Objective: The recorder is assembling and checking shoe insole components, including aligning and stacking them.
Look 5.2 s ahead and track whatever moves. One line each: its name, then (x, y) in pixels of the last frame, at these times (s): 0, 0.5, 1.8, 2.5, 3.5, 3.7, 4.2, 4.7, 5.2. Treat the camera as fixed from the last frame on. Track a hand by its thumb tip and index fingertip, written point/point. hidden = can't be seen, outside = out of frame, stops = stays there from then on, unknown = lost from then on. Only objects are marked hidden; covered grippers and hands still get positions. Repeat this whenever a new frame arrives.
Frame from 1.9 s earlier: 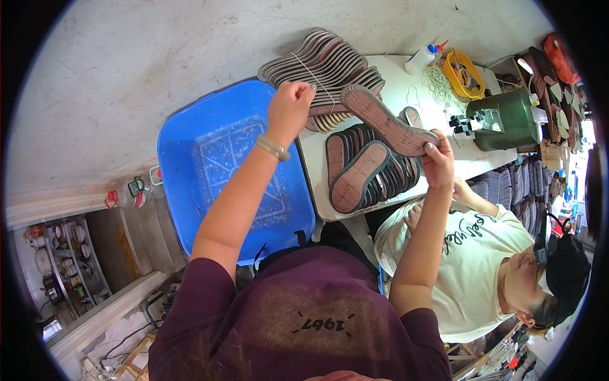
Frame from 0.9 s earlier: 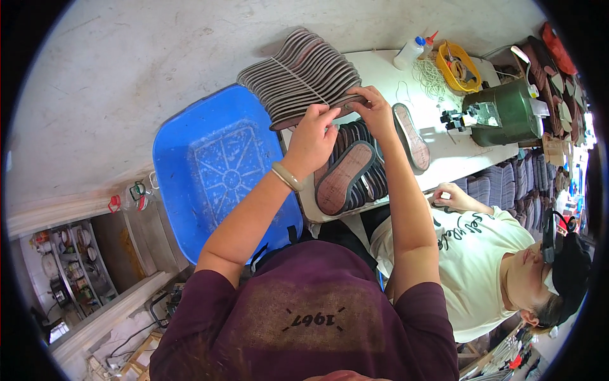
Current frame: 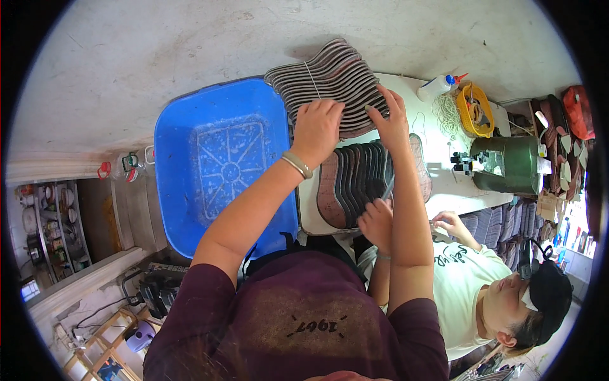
pink insole with gray edging: hidden hidden (384, 129) (284, 224) (297, 264) (296, 263) (294, 260) (292, 259) (292, 254)
left hand: (340, 120)/(343, 107) (334, 87)/(332, 88) (360, 117)/(370, 111) (310, 237)/(324, 218) (309, 268)/(315, 263) (309, 266)/(316, 260) (304, 263)/(311, 257) (303, 264)/(310, 258) (303, 265)/(312, 249)
right hand: (370, 110)/(379, 88) (370, 110)/(377, 89) (448, 129)/(436, 101) (338, 253)/(342, 246) (306, 286)/(313, 270) (300, 283)/(311, 267) (308, 278)/(314, 256) (309, 276)/(311, 259) (333, 268)/(336, 250)

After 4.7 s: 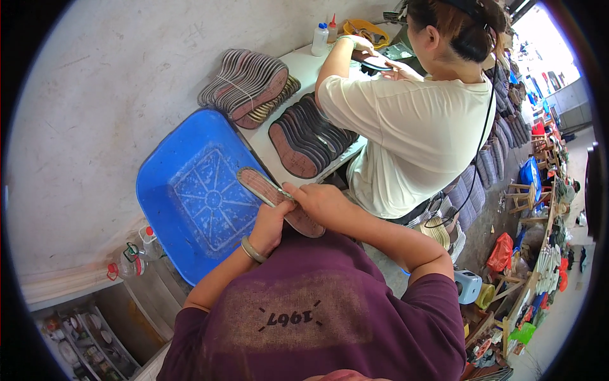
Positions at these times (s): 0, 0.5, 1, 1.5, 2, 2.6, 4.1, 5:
pink insole with gray edging: (279, 201) (270, 185) (276, 191) (279, 193) (285, 197) (284, 196) (284, 221) (260, 192)
left hand: (292, 202)/(296, 196) (284, 190)/(284, 175) (292, 192)/(293, 183) (290, 193)/(295, 184) (296, 197)/(301, 187) (297, 198)/(302, 193) (297, 217)/(292, 214) (288, 196)/(287, 179)
right hand: (302, 206)/(290, 185) (309, 177)/(296, 155) (304, 204)/(286, 184) (310, 198)/(288, 175) (316, 203)/(298, 178) (312, 203)/(294, 183) (312, 200)/(308, 184) (307, 188)/(304, 168)

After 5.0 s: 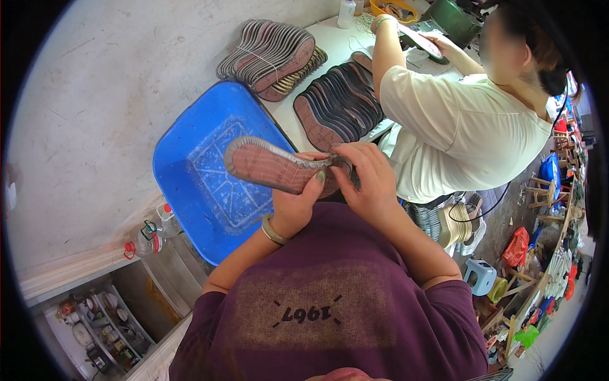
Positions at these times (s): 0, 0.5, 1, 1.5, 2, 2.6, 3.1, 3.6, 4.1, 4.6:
pink insole with gray edging: (288, 170) (289, 160) (296, 159) (294, 156) (303, 156) (296, 150) (285, 140) (273, 131) (258, 120) (330, 80)
left hand: (319, 175)/(318, 157) (319, 169)/(320, 154) (317, 170)/(318, 155) (318, 163)/(318, 153) (319, 164)/(316, 153) (303, 150)/(307, 143) (294, 146)/(299, 138) (279, 129)/(282, 125) (255, 112)/(261, 110) (271, 72)/(274, 66)
right hand: (340, 167)/(339, 146) (339, 158)/(331, 139) (342, 170)/(332, 157) (334, 199)/(324, 173) (349, 170)/(346, 158) (325, 169)/(322, 164) (325, 164)/(318, 158) (301, 137)/(301, 141) (298, 128)/(287, 118) (366, 76)/(362, 66)

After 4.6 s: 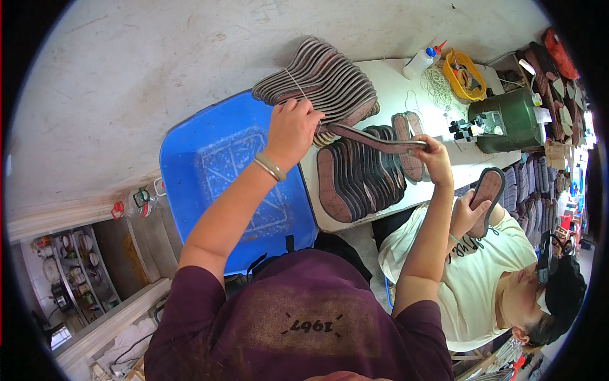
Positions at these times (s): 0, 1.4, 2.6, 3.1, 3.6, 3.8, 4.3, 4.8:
pink insole with gray edging: (373, 142) (320, 128) hidden hidden hidden hidden hidden hidden
left hand: (314, 122)/(321, 115) (341, 146)/(342, 141) (339, 153)/(336, 122) (341, 157)/(343, 128) (339, 157)/(340, 125) (338, 157)/(339, 125) (335, 153)/(336, 122) (337, 151)/(335, 119)
right hand: (412, 155)/(412, 142) (358, 127)/(359, 110) (354, 107)/(371, 90) (362, 118)/(373, 92) (359, 110)/(371, 90) (358, 110)/(371, 90) (344, 109)/(369, 86) (366, 105)/(375, 94)

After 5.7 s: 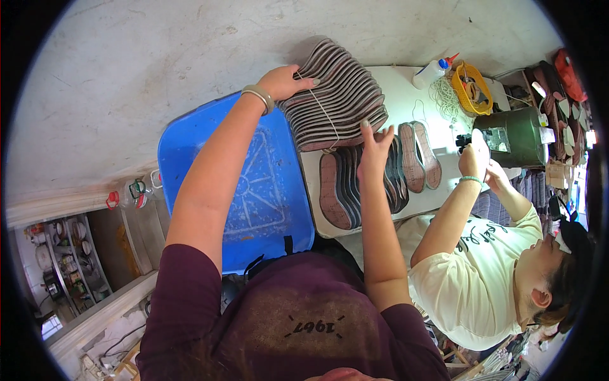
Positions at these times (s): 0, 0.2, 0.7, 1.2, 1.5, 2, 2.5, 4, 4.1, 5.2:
tied bundle of gray-edged insoles: (332, 98) (336, 106) (341, 106) (335, 103) (337, 107) (338, 106) (334, 108) (254, 133) (255, 134) (279, 178)
left hand: (307, 79)/(294, 66) (321, 95)/(307, 79) (336, 114)/(309, 78) (339, 114)/(285, 82) (340, 124)/(290, 84) (337, 121)/(291, 81) (322, 124)/(284, 69) (225, 186)/(162, 83) (227, 180)/(170, 85) (250, 229)/(191, 163)
right hand: (365, 123)/(389, 127) (355, 138)/(371, 127) (375, 102)/(378, 92) (363, 100)/(384, 90) (363, 103)/(377, 93) (369, 101)/(383, 91) (372, 130)/(384, 108) (297, 150)/(302, 109) (298, 154)/(309, 110) (328, 174)/(317, 148)

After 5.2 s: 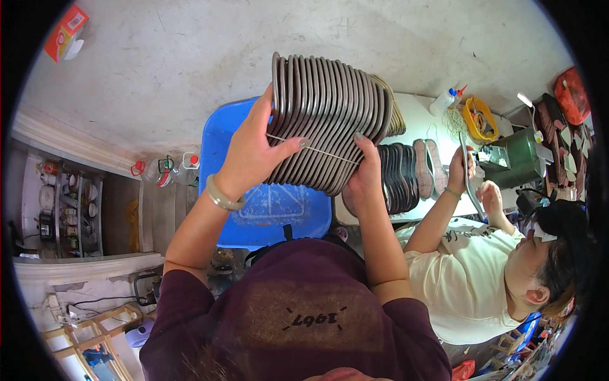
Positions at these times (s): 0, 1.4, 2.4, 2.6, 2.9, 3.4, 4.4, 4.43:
tied bundle of gray-edged insoles: (325, 123) (244, 213) (245, 208) (251, 201) (267, 194) (270, 191) (285, 182) (286, 182)
left hand: (302, 140)/(278, 84) (210, 198)/(232, 185) (204, 201)/(224, 188) (207, 197)/(228, 185) (240, 182)/(253, 186) (238, 176)/(253, 180) (257, 163)/(271, 163) (258, 163)/(273, 164)
right hand: (358, 136)/(351, 124) (276, 191)/(273, 177) (274, 190)/(274, 175) (279, 186)/(283, 170) (289, 186)/(301, 170) (288, 188)/(304, 170) (303, 188)/(325, 170) (303, 188)/(325, 170)

